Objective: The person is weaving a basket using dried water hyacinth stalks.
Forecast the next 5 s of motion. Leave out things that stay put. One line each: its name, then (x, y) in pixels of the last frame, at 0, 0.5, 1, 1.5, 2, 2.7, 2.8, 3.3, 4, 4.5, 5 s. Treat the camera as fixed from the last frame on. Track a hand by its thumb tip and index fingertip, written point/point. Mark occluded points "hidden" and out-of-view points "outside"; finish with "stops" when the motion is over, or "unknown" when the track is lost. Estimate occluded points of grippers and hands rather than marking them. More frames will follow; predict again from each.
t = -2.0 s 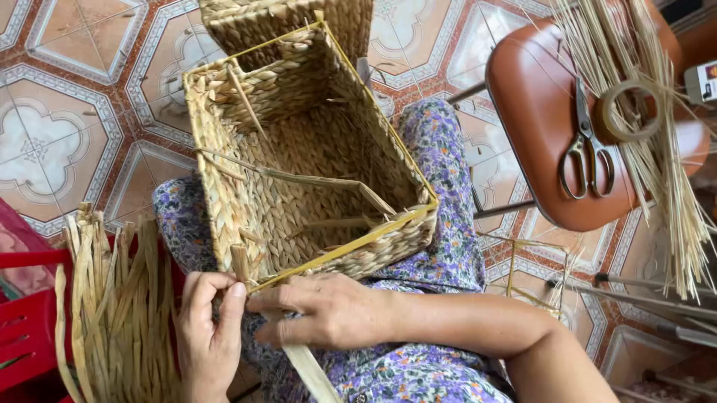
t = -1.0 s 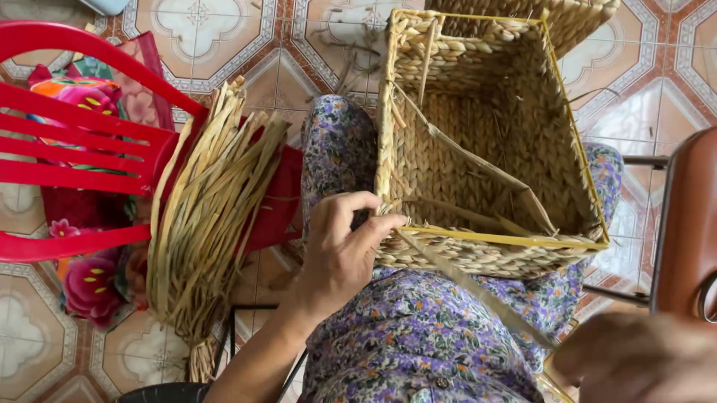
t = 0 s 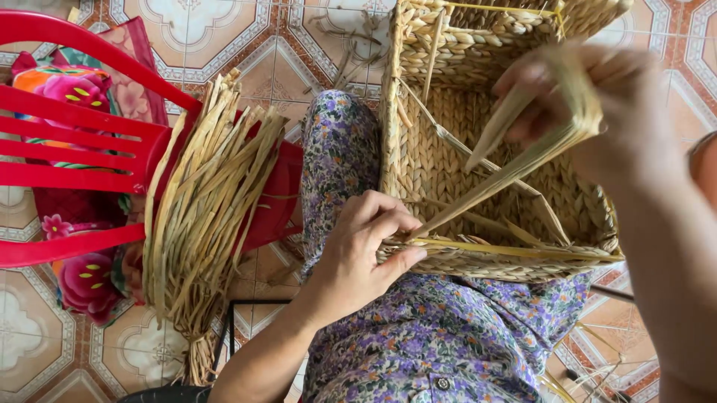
flat dried water hyacinth stalk: (555, 137) (477, 178) (438, 178) (422, 170) (429, 310) (456, 319) (456, 320) (468, 313) (509, 96) (471, 158) (457, 161)
left hand: (422, 249)/(411, 232) (421, 245)/(407, 233) (416, 255)/(408, 229) (415, 233)/(400, 234) (411, 225)/(392, 230) (407, 236)/(399, 228) (408, 249)/(407, 233) (394, 240)/(418, 237) (418, 242)/(404, 233) (412, 250)/(408, 236) (413, 250)/(403, 234)
right hand: (541, 65)/(522, 83) (444, 167)/(439, 168) (426, 176)/(424, 197) (439, 271)/(439, 246) (449, 287)/(439, 270) outside/(491, 395) outside/(489, 386) (568, 388)/(536, 367) outside/(577, 13) (454, 159)/(445, 163) (440, 159)/(433, 169)

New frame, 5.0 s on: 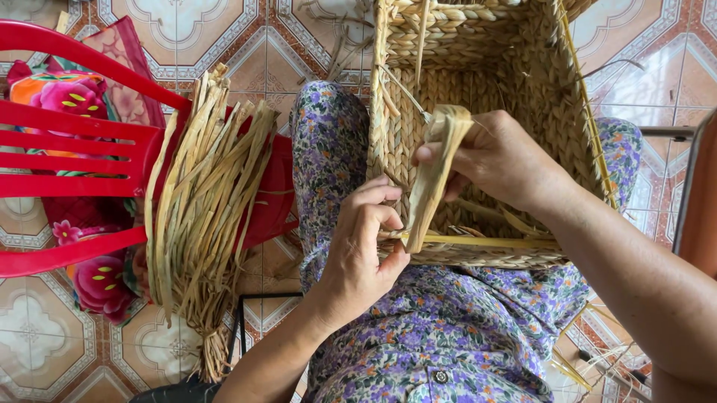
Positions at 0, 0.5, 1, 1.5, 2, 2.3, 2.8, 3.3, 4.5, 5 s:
flat dried water hyacinth stalk: (445, 148) (427, 151) (436, 140) (426, 147) (418, 138) (419, 138) (419, 137) (428, 147) (466, 340) (478, 318)
left hand: (406, 241)/(393, 224) (414, 251)/(397, 223) (408, 239)/(399, 227) (405, 238)/(393, 220) (411, 233)/(401, 227) (407, 231)/(397, 223) (406, 229)/(396, 221) (409, 231)/(400, 223) (402, 226)/(397, 216) (404, 228)/(415, 226)
right hand: (427, 146)/(421, 157) (417, 155)/(410, 171) (414, 180)/(412, 192) (407, 185)/(409, 198) (414, 206)/(412, 215) (414, 210)/(412, 211) (410, 220)/(404, 215) (425, 227)/(416, 221) (441, 319)/(426, 299) (502, 364)/(486, 337)

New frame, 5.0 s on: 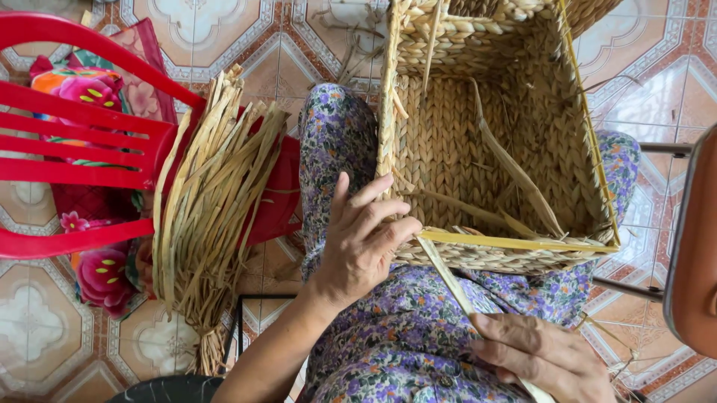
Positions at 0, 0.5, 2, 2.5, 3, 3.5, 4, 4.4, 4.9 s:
flat dried water hyacinth stalk: (476, 319) (571, 292) (464, 162) (443, 161) (443, 165) (440, 171) (433, 325) (508, 324) (461, 343)
left hand: (408, 227)/(419, 225) (426, 238)/(422, 227) (423, 239)/(411, 223) (415, 245)/(407, 224) (413, 231)/(407, 227) (411, 227)/(403, 220) (413, 223)/(405, 222) (411, 233)/(407, 224) (403, 235)/(431, 229)
right hand: (498, 365)/(483, 338) (544, 295)/(517, 284) (455, 142)/(447, 169) (447, 176)/(440, 192) (446, 253)/(448, 230) (424, 270)/(420, 259) (446, 314)/(413, 291) (525, 355)/(505, 340) (485, 376)/(470, 360)

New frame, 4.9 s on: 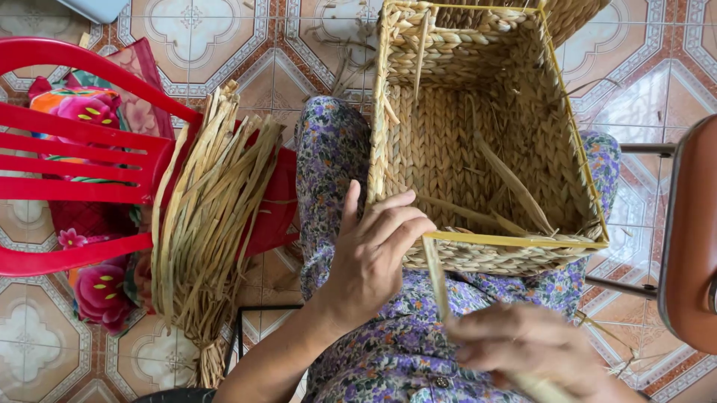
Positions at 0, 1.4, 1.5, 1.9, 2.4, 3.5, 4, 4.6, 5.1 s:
flat dried water hyacinth stalk: (462, 334) (457, 167) (455, 167) (440, 185) (445, 178) (502, 320) (521, 123) (465, 178) (458, 179)
left hand: (402, 231)/(428, 224) (421, 237)/(409, 219) (420, 237)/(409, 220) (422, 240)/(408, 225) (426, 221)/(412, 222) (420, 229)/(436, 221) (441, 218)/(429, 224) (442, 215)/(425, 223) (432, 216)/(415, 221)
right hand: (487, 365)/(471, 349) (436, 155)/(434, 173) (433, 155)/(431, 177) (425, 186)/(422, 199) (426, 249)/(430, 234) (509, 338)/(494, 318) (518, 132)/(525, 101) (472, 262)/(473, 221) (460, 263)/(465, 226)

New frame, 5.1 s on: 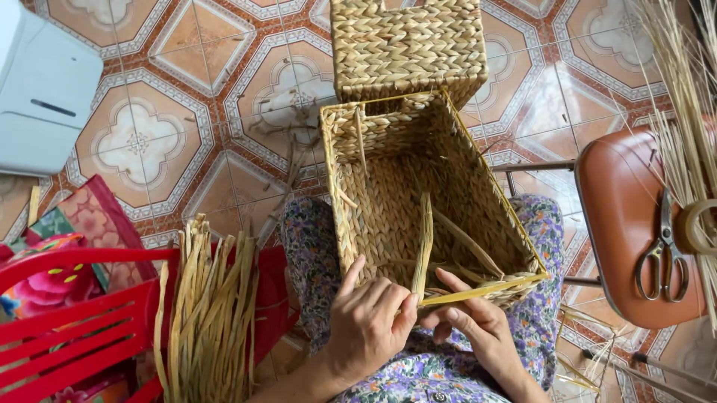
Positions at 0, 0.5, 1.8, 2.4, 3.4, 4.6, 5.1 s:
woven basket with yellow wire rim: (423, 205) (424, 204) (432, 197) (431, 206) (428, 196) (433, 194) (437, 195)
flat dried water hyacinth stalk: (423, 246) (429, 244) (438, 255) (530, 327) (463, 308) (440, 259) (524, 300)
left hand: (415, 295)/(403, 302) (421, 286)/(409, 301) (431, 300)/(427, 288) (437, 299)/(432, 286) (439, 302)/(442, 284) (451, 289)/(446, 276) (447, 292)/(458, 288)
right hand: (451, 310)/(443, 274) (453, 312)/(442, 268) (443, 297)/(431, 289) (534, 320)/(524, 322) (486, 311)/(485, 320) (467, 307)/(464, 307) (534, 296)/(511, 297)

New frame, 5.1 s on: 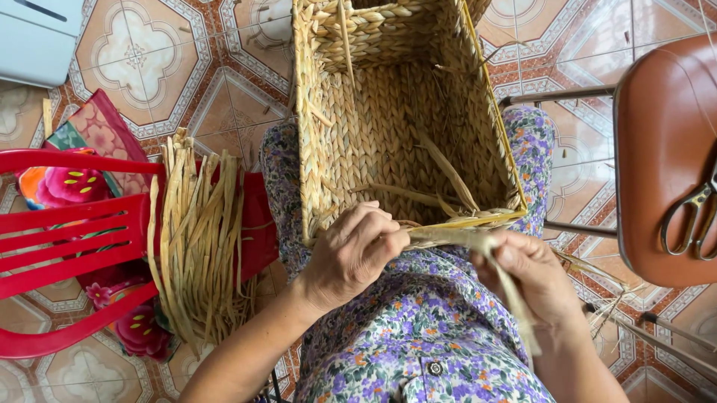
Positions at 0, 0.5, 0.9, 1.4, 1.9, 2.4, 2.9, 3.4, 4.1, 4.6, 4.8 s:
flat dried water hyacinth stalk: (493, 255) (426, 208) (443, 249) (485, 208) (439, 234) (440, 238) (440, 240) (476, 282) (458, 218) (440, 238) (443, 242)
left hand: (401, 237)/(407, 234) (429, 231)/(415, 231) (411, 236)/(415, 226) (416, 232)/(442, 218) (442, 228)/(426, 237) (433, 225)/(425, 235) (433, 226)/(423, 236) (429, 237)/(432, 222) (443, 227)/(434, 221) (446, 229)/(436, 227) (445, 230)/(436, 228)
right hand: (503, 253)/(480, 251) (463, 257)/(454, 235) (462, 263)/(459, 268) (501, 216)/(475, 206) (456, 260)/(453, 237) (426, 268)/(437, 256) (441, 257)/(447, 253) (478, 269)/(465, 277) (511, 233)/(481, 231) (436, 262)/(450, 238) (436, 258)/(446, 245)

